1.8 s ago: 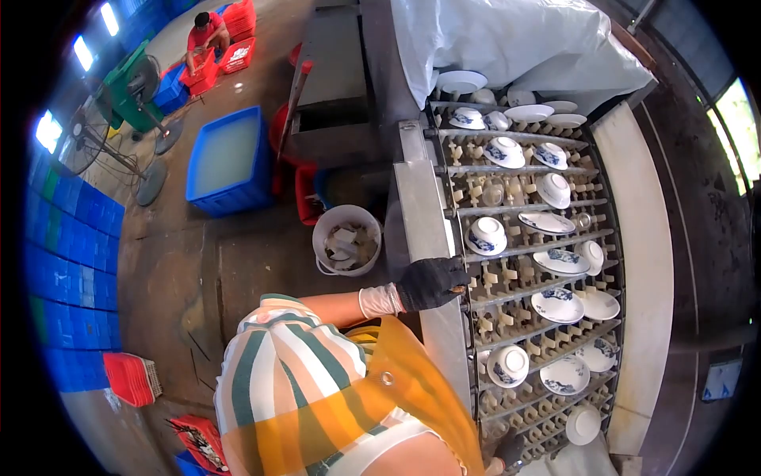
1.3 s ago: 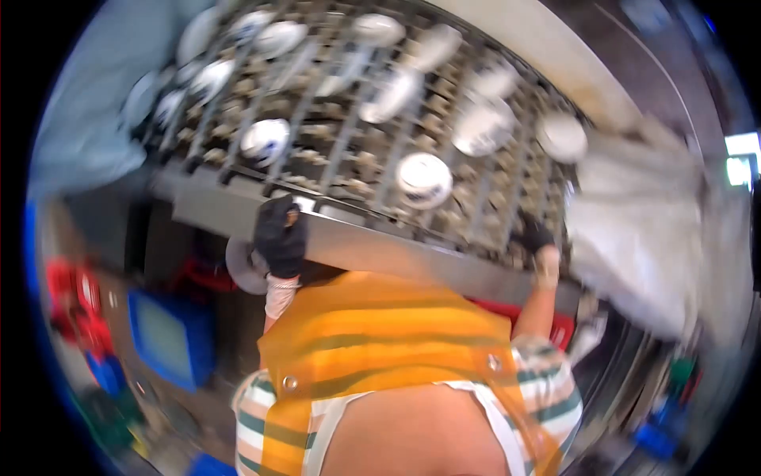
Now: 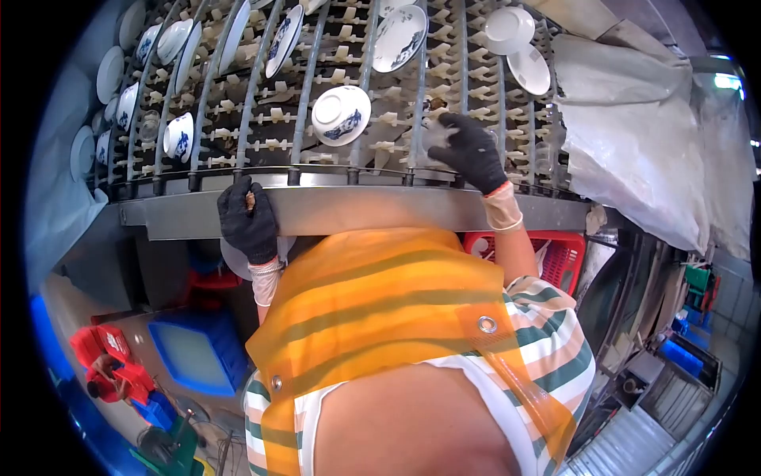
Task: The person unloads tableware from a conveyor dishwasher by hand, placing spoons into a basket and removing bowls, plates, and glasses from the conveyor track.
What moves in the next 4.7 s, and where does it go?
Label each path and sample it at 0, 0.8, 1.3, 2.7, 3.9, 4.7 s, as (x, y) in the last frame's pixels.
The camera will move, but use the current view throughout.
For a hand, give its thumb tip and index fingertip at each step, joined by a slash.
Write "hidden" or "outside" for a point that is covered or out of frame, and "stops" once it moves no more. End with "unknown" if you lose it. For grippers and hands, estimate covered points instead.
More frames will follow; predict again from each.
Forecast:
clear drinking glass: hidden hidden hidden hidden (558, 171) (528, 168)
small white dish: (509, 30) (509, 30) (510, 22) (494, 39) stops
left hand: (254, 186)/(245, 178) (278, 185)/(271, 177) (295, 185)/(288, 177) (345, 186)/(339, 178) (390, 190)/(384, 180) (420, 194)/(421, 185)
right hand: (429, 156)/(438, 120) (538, 139)/(553, 129) (494, 22)/(530, 9) (543, 128)/(555, 122) (553, 182)/(563, 158) (573, 193)/(585, 173)

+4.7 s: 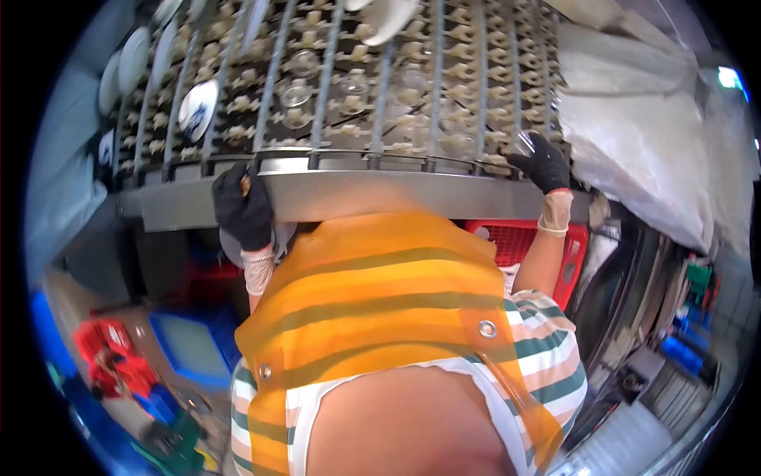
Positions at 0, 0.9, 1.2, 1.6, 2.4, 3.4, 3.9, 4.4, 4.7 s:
clear drinking glass: (523, 145) hidden hidden hidden hidden (480, 130) stops
left hand: (251, 174)/(243, 164) (313, 166)/(302, 144) (353, 147)/(352, 148) (373, 143)/(370, 133) (394, 143)/(389, 135) (426, 147)/(419, 139) (441, 150)/(433, 142) (455, 153)/(447, 145) (462, 155)/(455, 148)
right hand: (509, 159)/(530, 134) (317, 214)/(306, 206) (343, 181)/(335, 170) (363, 172)/(354, 161) (376, 166)/(364, 157) (404, 171)/(399, 164) (422, 175)/(416, 166) (433, 178)/(423, 168) (440, 179)/(430, 168)

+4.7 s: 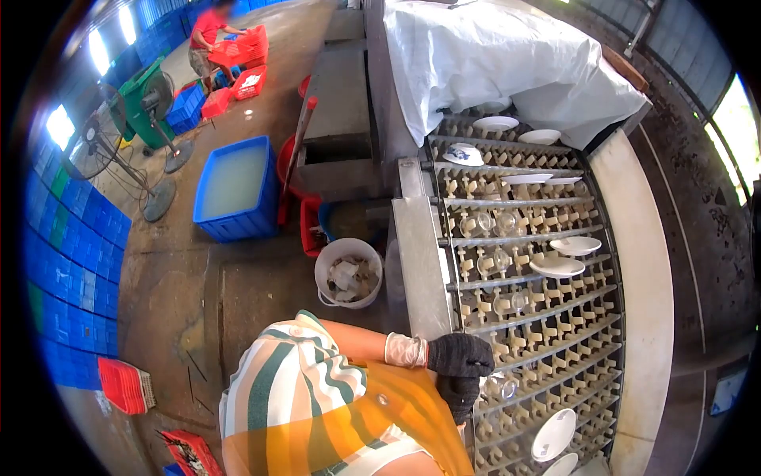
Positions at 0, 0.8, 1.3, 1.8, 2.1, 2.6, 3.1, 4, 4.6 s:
white plate with stamp: (561, 465) (561, 465) (561, 465) (561, 465) (561, 465) (561, 465) (561, 465) (560, 439) (587, 439)
left hand: (484, 374)/(486, 368) (484, 391)/(487, 385) (484, 401)/(486, 394) (485, 411)/(487, 405) (484, 415)/(486, 408) (482, 425)/(486, 418) (481, 435)/(486, 428) (494, 463)/(502, 458) (497, 469)/(504, 466)
right hand: (449, 371)/(457, 359) (453, 388)/(458, 370) (452, 393)/(460, 379) (449, 403)/(457, 388) (446, 408)/(459, 396) (445, 415)/(456, 405) (447, 429)/(454, 420) (569, 440)/(582, 434) (602, 447)/(601, 441)

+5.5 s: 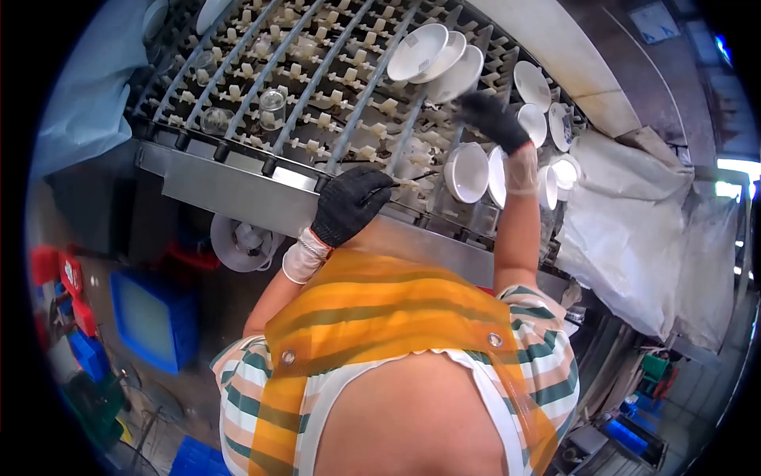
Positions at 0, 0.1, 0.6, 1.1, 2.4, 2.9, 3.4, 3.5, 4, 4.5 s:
white bowl: (466, 173) (466, 176) (433, 148) stops
white plate with stamp: (498, 176) (498, 176) (501, 182) (505, 174) (496, 147) stops
white bowl with stamp: (547, 187) (547, 187) (547, 187) hidden (545, 195) (498, 188) stops
clear drinking glass: hidden hidden hidden hidden hidden hidden (565, 235) (563, 233) (517, 235) (510, 239)
left hand: (386, 191)/(385, 179) (391, 195)/(390, 184) (408, 202)/(409, 191) (422, 206)/(422, 195) (453, 224)/(455, 213) (463, 227)/(463, 218) (469, 229)/(470, 219) (469, 230)/(471, 221) (506, 250)/(502, 200) (497, 247)/(496, 230)
right hand: (456, 116)/(459, 99) (458, 163)/(455, 145) (496, 154)/(502, 148) (519, 157)/(519, 146) (508, 196)/(527, 177) (537, 197)/(552, 191) (536, 218)/(546, 214) (555, 222)/(572, 219) (516, 243)/(527, 219) (511, 246)/(519, 224)

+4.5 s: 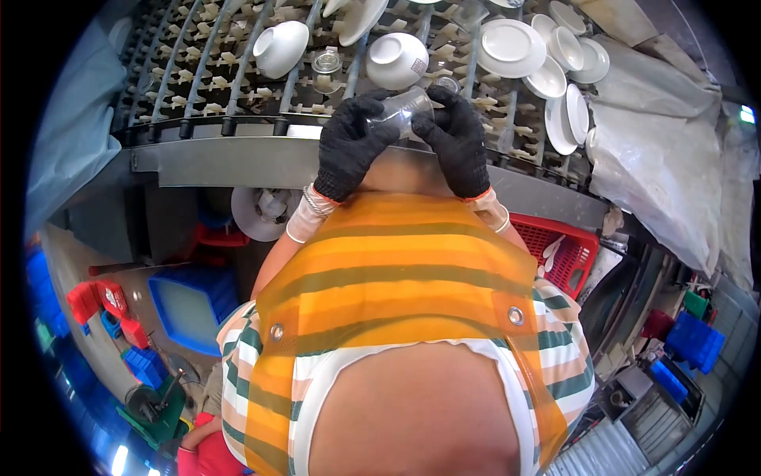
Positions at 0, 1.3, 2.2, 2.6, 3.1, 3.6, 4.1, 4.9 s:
white plate with stamp: (511, 48) (490, 44) (487, 74) stops
white plate: hidden hidden (545, 37) (545, 37) (535, 43) outside stops
small white bowl: hidden (560, 16) (560, 16) (560, 16) (560, 16) (560, 16) outside outside
clear drinking glass: hidden (451, 13) (451, 13) (451, 13) (451, 13) (451, 13) (471, 0) (450, 18)
left hand: (394, 132)/(384, 106) (181, 190)/(162, 207) (406, 0)/outside outside outside outside (466, 16)/outside (508, 38)/(515, 11)
right hand: (418, 125)/(429, 91) (480, 39)/(513, 19) outside outside (534, 30)/(530, 20) outside (553, 5)/outside (556, 90)/(556, 73)

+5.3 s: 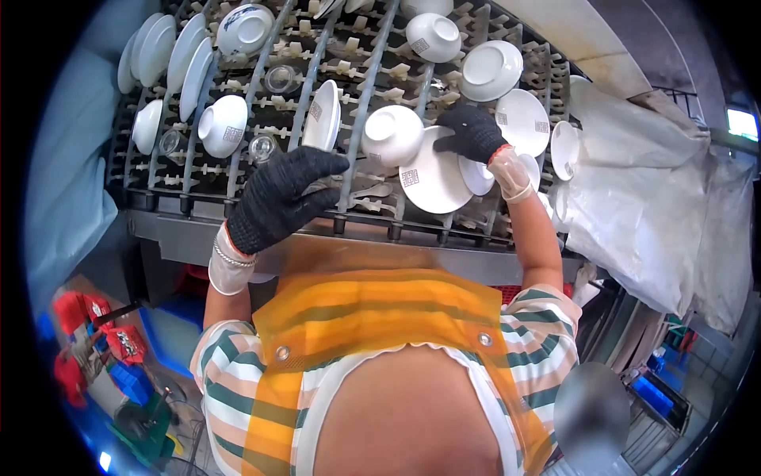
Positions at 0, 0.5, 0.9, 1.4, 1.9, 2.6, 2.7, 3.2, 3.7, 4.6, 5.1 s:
white plate with stamp: (435, 171) (448, 133) stops
blue-patterned plate: (491, 70) (491, 70) (493, 34) (509, 45) (499, 28) (483, 31) (483, 31) (483, 31) (483, 31) hidden hidden
white plate with stamp: (522, 123) (522, 123) (522, 123) (530, 131) (540, 134) (519, 51) (508, 45) (508, 45) (508, 45) hidden hidden
blue-patterned plate: (477, 173) (477, 173) (477, 173) (477, 173) (477, 173) (477, 173) (477, 173) (477, 173) (486, 159) (506, 120) (506, 120)
white plate: hidden hidden hidden (596, 160) (596, 160) (596, 160) (596, 160) (596, 160) (579, 131) (569, 128) (569, 128)
white plate: hidden hidden hidden hidden hidden hidden hidden hidden (582, 239) (572, 240) (594, 179)
left hand: (333, 197)/(343, 165) (261, 213)/(255, 196) (349, 180)/(357, 157) (460, 225)/(476, 205) (431, 216)/(436, 199) (448, 237)/(457, 222) (433, 239)/(440, 225) (438, 238)/(447, 226) (499, 181)/(492, 156) (498, 221)/(508, 184) (500, 236)/(503, 204)
right hand: (438, 144)/(442, 120) (502, 72)/(536, 54) (520, 40)/(507, 25) (522, 105)/(525, 90) (518, 30)/(522, 27) (543, 42)/(539, 35) (531, 54)/(533, 47) (551, 70)/(551, 64) (576, 101)/(583, 90) (574, 203)/(586, 192) (603, 167)/(606, 161)

